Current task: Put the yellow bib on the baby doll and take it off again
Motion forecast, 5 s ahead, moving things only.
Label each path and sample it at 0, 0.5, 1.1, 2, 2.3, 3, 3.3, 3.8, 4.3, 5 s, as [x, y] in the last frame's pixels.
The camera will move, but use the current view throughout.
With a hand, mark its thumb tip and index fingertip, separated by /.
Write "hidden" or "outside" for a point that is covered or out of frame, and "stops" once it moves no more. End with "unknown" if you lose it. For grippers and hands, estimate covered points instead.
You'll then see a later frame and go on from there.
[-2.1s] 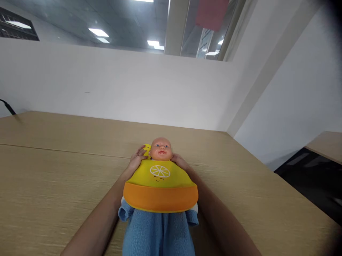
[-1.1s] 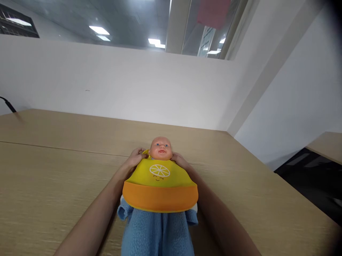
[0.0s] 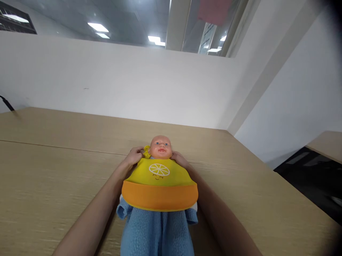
left hand: [145, 157]/[149, 154] [146, 156]/[150, 153] [144, 155]/[146, 153] [141, 156]/[143, 147] [142, 156]/[145, 154] [145, 155]/[144, 150] [145, 155]/[146, 154] [148, 155]/[147, 158] stops

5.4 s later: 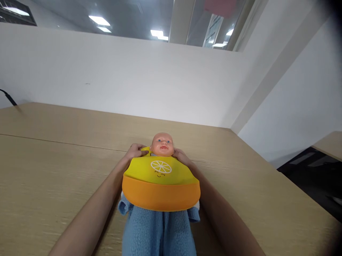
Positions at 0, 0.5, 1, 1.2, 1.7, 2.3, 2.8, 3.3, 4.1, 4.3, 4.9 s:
left hand: [149, 153]/[148, 153] [150, 150]/[145, 154] [148, 147]/[143, 150] [147, 147]/[144, 150] [149, 147]/[144, 152] [150, 148]/[145, 152] [149, 150]/[147, 152] [145, 152]/[145, 149] [148, 150]/[148, 144] [148, 150]/[147, 142] [145, 149]/[144, 140]
right hand: [167, 153]/[162, 150] [167, 153]/[162, 149] [168, 151]/[163, 143] [168, 151]/[162, 144] stops

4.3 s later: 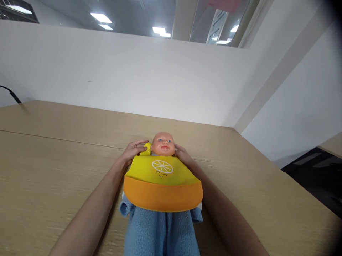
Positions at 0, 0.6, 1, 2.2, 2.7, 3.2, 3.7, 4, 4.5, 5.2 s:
left hand: [150, 148]/[149, 141] [147, 147]/[146, 139] [150, 149]/[149, 144] [146, 146]/[147, 140] [149, 145]/[150, 145] [147, 150]/[150, 150] [146, 157]/[150, 151] [147, 156]/[149, 152] [145, 156]/[148, 154] [144, 160]/[147, 156]
right hand: [170, 150]/[165, 144] [170, 151]/[165, 145] [169, 150]/[164, 145] [169, 149]/[165, 143] [171, 150]/[166, 149] [176, 154]/[175, 158] [179, 159]/[174, 156] [178, 159]/[174, 157] [179, 158]/[177, 157] [179, 163]/[176, 162]

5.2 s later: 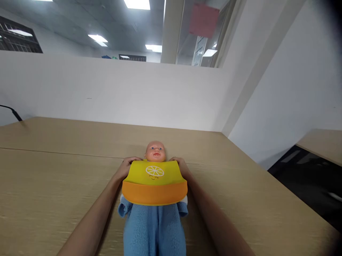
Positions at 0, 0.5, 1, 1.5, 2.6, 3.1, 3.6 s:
yellow bib with orange pocket: [154, 183] [154, 183] [154, 183] [154, 183] [153, 192] stops
left hand: [140, 166]/[143, 162] [140, 165]/[142, 162] [140, 164]/[143, 161] [139, 165]/[142, 160] [121, 207]/[122, 191] [124, 206]/[125, 195] [122, 208]/[125, 199]
right hand: [172, 167]/[169, 166] [171, 167]/[169, 165] [172, 166]/[170, 166] [172, 167]/[169, 166] [181, 218]/[180, 196] [180, 208]/[179, 194] [180, 205]/[177, 195]

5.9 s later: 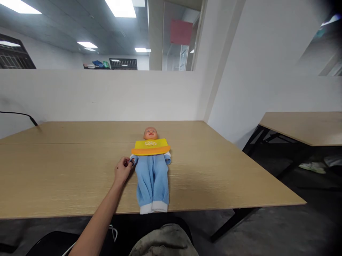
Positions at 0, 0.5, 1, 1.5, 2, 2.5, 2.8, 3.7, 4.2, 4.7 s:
left hand: [132, 161]/[131, 162] [131, 160]/[131, 161] [129, 170]/[130, 165] [144, 209]/[152, 198] [142, 211]/[148, 201] [145, 208]/[153, 197] [145, 209]/[152, 199] [144, 205]/[152, 199] [145, 204]/[151, 196] [144, 211]/[149, 200]

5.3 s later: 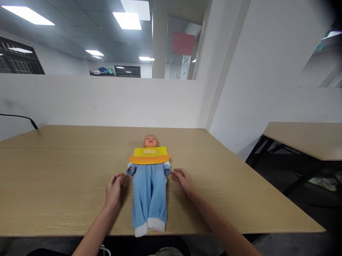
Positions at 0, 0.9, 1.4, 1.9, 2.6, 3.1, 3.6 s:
left hand: [123, 175]/[124, 174] [132, 144]/[138, 146] [141, 139]/[141, 145] [145, 143]/[144, 145] [143, 142]/[145, 142] [140, 142]/[144, 141] [139, 142]/[143, 141]

